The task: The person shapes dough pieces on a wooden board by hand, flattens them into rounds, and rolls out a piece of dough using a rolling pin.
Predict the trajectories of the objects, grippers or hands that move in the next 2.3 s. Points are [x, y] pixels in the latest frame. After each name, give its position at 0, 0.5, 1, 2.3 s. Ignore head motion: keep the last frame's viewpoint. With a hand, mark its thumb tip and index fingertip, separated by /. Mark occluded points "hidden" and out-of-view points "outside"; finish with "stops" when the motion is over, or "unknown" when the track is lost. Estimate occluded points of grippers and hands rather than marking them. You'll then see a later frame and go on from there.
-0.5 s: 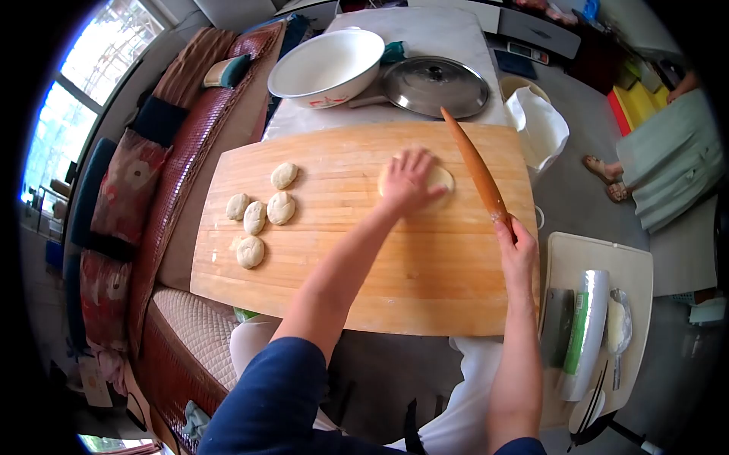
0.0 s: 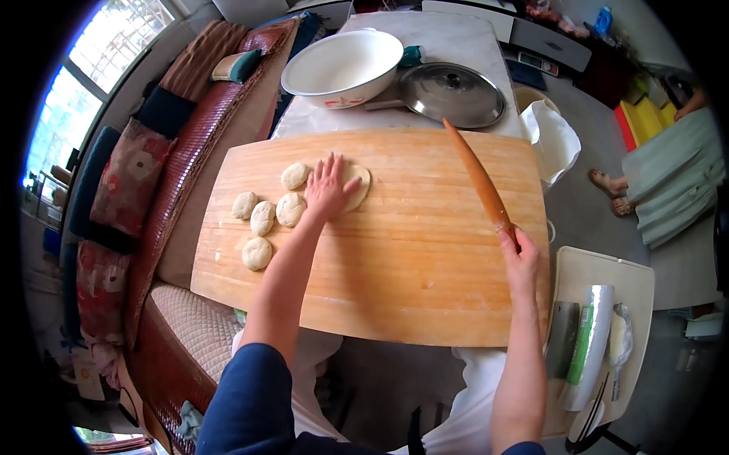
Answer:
wooden rolling pin: [482, 182] [488, 183] [491, 182] [511, 181]
flattened dough round: [339, 188] [415, 225] [401, 240] [416, 195]
left hand: [359, 180]/[339, 155] [435, 241]/[440, 201] [437, 244]/[438, 211] [441, 180]/[428, 154]
right hand: [501, 232]/[504, 226] [504, 230]/[505, 229] [505, 229]/[507, 227] [522, 227]/[521, 226]

